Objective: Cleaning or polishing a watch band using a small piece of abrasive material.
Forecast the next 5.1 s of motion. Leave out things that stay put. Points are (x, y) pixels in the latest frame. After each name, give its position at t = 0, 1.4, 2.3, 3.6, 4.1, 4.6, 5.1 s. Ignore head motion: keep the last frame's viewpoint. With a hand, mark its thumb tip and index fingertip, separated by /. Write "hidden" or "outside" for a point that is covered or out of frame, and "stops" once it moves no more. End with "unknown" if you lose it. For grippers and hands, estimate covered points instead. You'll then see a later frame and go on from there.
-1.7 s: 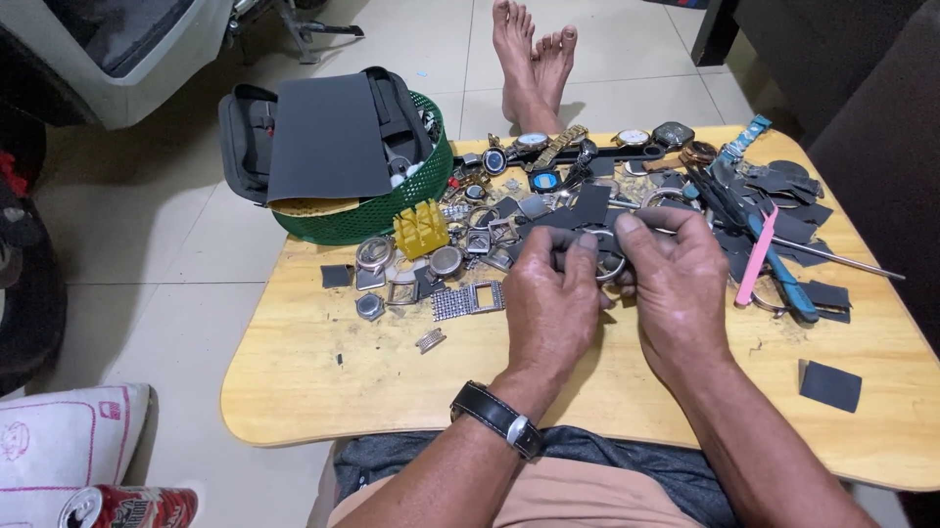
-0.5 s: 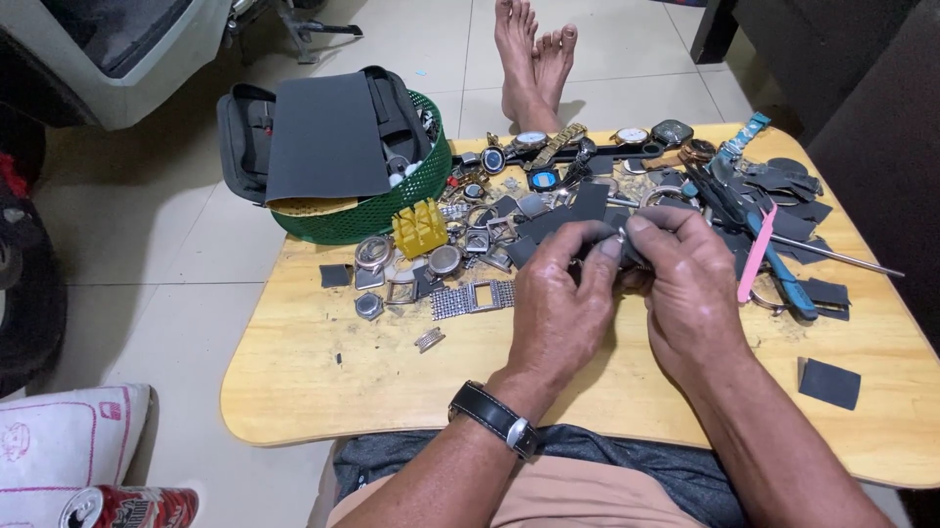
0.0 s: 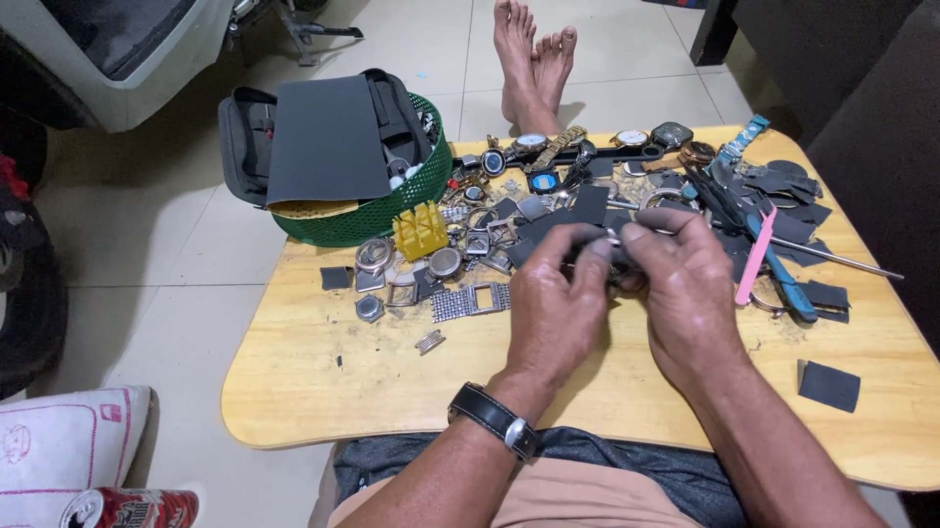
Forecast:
round silver watch case: (609, 254) (624, 268) (623, 263) (621, 262) (603, 256) (609, 262) (617, 261)
small dark gray sandpaper piece: (623, 252) (624, 233) (633, 241) (628, 237) (615, 231) (618, 232) (640, 227)
left hand: (597, 249)/(608, 235) (605, 250)/(618, 243) (613, 252)/(624, 242) (608, 257)/(618, 245) (582, 249)/(589, 243) (585, 252)/(596, 243) (590, 254)/(592, 235)
right hand: (626, 229)/(641, 213) (641, 222)/(635, 211) (639, 225)/(647, 213) (633, 228)/(642, 213) (623, 230)/(635, 217) (631, 228)/(640, 214) (647, 223)/(652, 214)

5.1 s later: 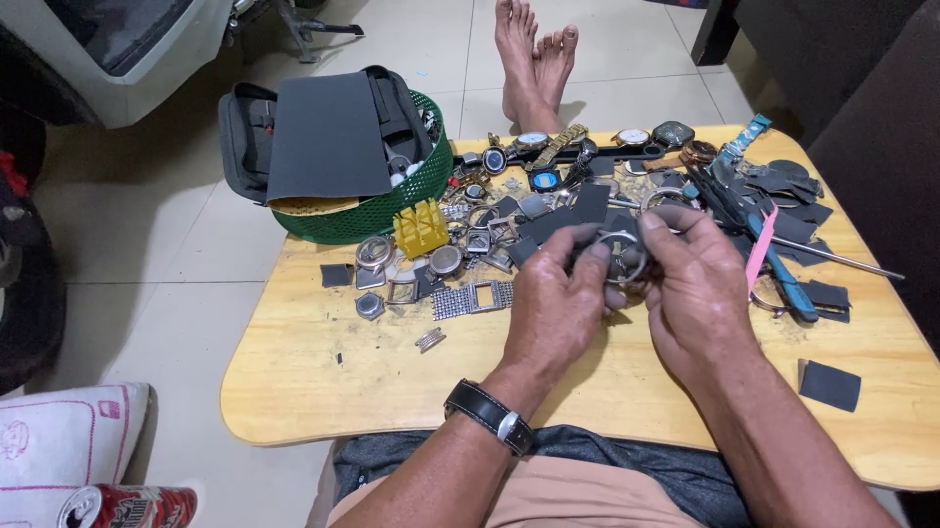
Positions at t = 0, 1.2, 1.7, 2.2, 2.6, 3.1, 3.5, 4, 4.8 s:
small dark gray sandpaper piece: (643, 223) (628, 247) (645, 236) (630, 246) (627, 254) (631, 253) (625, 250) (634, 254) (638, 255)
left hand: (593, 249)/(596, 230) (601, 246)/(616, 242) (606, 250)/(625, 247) (600, 251)/(622, 254) (600, 257)/(625, 256) (607, 272)/(632, 265) (609, 266)/(610, 250) (611, 265)/(617, 247) (615, 270)/(621, 252)
right hand: (650, 218)/(656, 209) (640, 225)/(643, 210) (660, 220)/(673, 208) (633, 233)/(641, 216) (631, 230)/(655, 209) (631, 233)/(652, 213) (627, 240)/(645, 224) (639, 231)/(651, 212) (650, 230)/(658, 223)

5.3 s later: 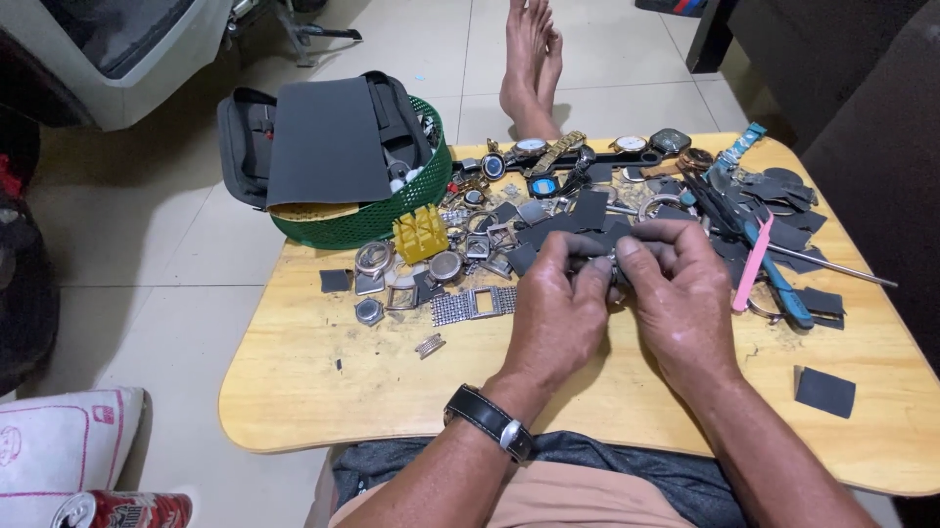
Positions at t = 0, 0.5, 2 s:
round silver watch case: (614, 273) (639, 281) (628, 269)
left hand: (599, 267)/(602, 250) (631, 286)/(635, 270) (624, 260)/(623, 259)
right hand: (631, 242)/(641, 228) (649, 225)/(664, 216) (644, 235)/(647, 218)

